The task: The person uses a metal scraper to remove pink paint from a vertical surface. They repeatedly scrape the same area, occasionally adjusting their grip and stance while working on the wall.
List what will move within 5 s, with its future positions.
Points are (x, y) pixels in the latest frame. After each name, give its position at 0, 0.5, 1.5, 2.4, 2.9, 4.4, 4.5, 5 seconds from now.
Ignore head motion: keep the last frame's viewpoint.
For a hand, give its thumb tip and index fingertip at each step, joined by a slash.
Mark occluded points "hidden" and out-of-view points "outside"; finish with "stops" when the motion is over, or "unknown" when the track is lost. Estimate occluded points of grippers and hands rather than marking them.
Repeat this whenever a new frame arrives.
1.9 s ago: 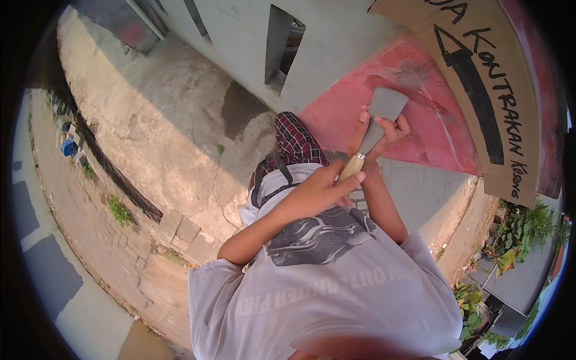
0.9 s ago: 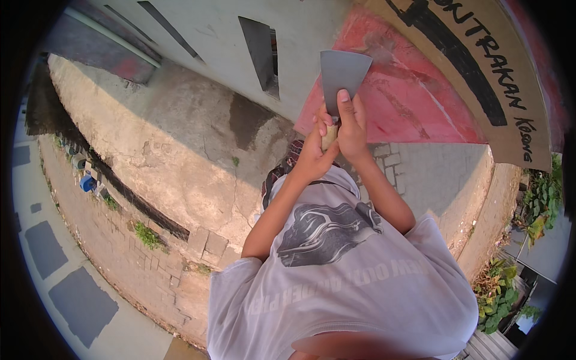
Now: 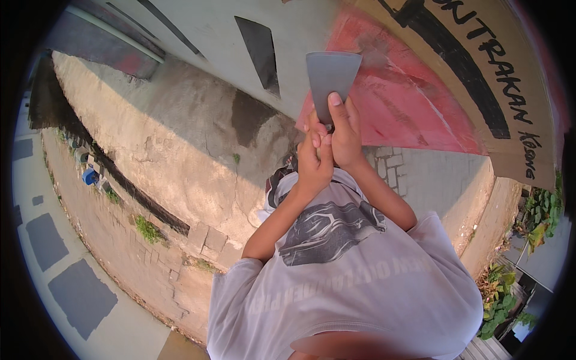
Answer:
left hand: (325, 135)/(326, 133) (327, 132)/(326, 128) (324, 133)/(323, 130) (320, 136)/(325, 124) (319, 141)/(321, 139) (312, 133)/(318, 145) (313, 130)/(319, 143) (315, 132)/(326, 138)
right hand: (336, 95)/(320, 107) (338, 88)/(318, 98) (336, 91)/(316, 99) (332, 88)/(314, 123) (327, 91)/(308, 127) (324, 92)/(306, 123) (323, 91)/(304, 119) (335, 78)/(311, 98)

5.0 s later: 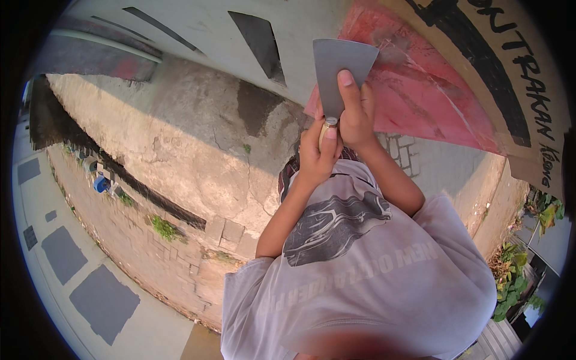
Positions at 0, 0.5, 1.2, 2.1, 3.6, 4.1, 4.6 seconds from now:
metal scraper with wooden handle: (335, 92) (329, 93) (325, 95) (331, 98) (326, 92) (328, 92) (325, 97)
left hand: (328, 130)/(339, 133) (326, 129)/(327, 109) (316, 126)/(327, 113) (329, 127)/(338, 121) (319, 126)/(326, 109) (323, 131)/(327, 120) (321, 132)/(324, 118)

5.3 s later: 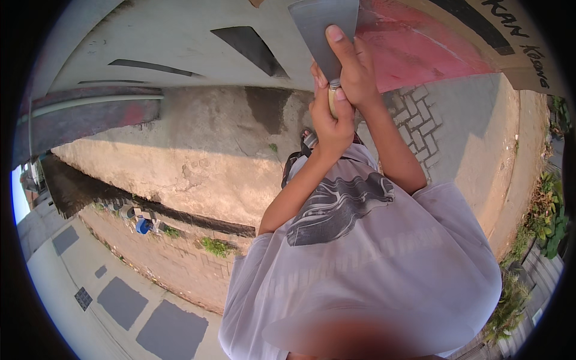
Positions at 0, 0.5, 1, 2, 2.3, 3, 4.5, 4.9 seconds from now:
metal scraper with wooden handle: (330, 56) (327, 72) (325, 73) (332, 71) (336, 69) (335, 75) (334, 73) (323, 68)
left hand: (339, 96)/(340, 85) (333, 101)/(340, 95) (331, 101)/(340, 99) (344, 99)/(351, 95) (347, 96)/(359, 97) (335, 101)/(345, 102) (335, 98)/(354, 91) (326, 94)/(340, 88)
right hand: (331, 38)/(317, 62) (329, 48)/(319, 72) (327, 50)/(314, 71) (331, 46)/(323, 69) (332, 45)/(330, 69) (343, 55)/(328, 58) (343, 52)/(322, 51) (325, 51)/(313, 57)

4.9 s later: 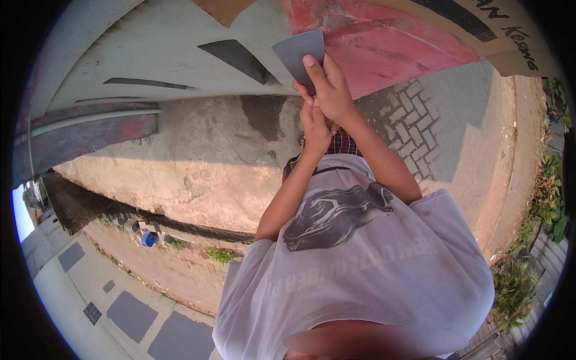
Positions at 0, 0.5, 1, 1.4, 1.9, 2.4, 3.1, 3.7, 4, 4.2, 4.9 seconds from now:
metal scraper with wooden handle: (308, 75) (312, 71) (296, 106) (320, 105) (335, 77) (335, 77) (335, 76) (328, 74) (335, 72) (335, 70) (332, 68)
left hand: (313, 100)/(327, 92) (322, 98)/(336, 96) (299, 126)/(317, 122) (318, 134)/(314, 114) (332, 109)/(318, 78) (330, 109)/(318, 80) (328, 108)/(316, 77) (324, 103)/(311, 68) (333, 104)/(318, 70) (331, 101)/(318, 67) (323, 101)/(314, 66)
right hand: (307, 58)/(296, 64) (316, 46)/(303, 54) (338, 78)/(332, 75) (351, 93)/(347, 86) (328, 57)/(317, 65) (327, 55)/(320, 67) (322, 56)/(317, 64) (323, 46)/(312, 46) (334, 47)/(320, 51) (334, 47)/(321, 55) (329, 45)/(315, 57)

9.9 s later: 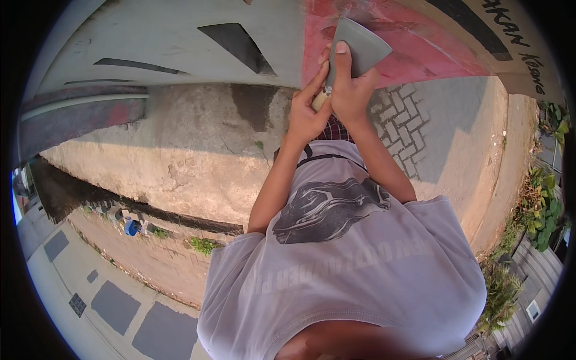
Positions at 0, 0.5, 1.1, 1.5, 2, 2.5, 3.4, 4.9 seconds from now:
metal scraper with wooden handle: (343, 63) (343, 63) (344, 67) (345, 65) (344, 67) (349, 58) (345, 68) (374, 99)
left hand: (333, 99)/(323, 61) (332, 98)/(323, 59) (337, 101)/(326, 62) (334, 105)/(325, 70) (336, 106)/(324, 71) (337, 98)/(325, 59) (330, 109)/(323, 72) (325, 119)/(332, 98)
right hand: (341, 43)/(329, 51) (340, 41)/(327, 50) (342, 43)/(329, 51) (341, 46)/(327, 53) (342, 47)/(327, 57) (347, 40)/(334, 45) (344, 48)/(329, 54) (380, 78)/(367, 80)

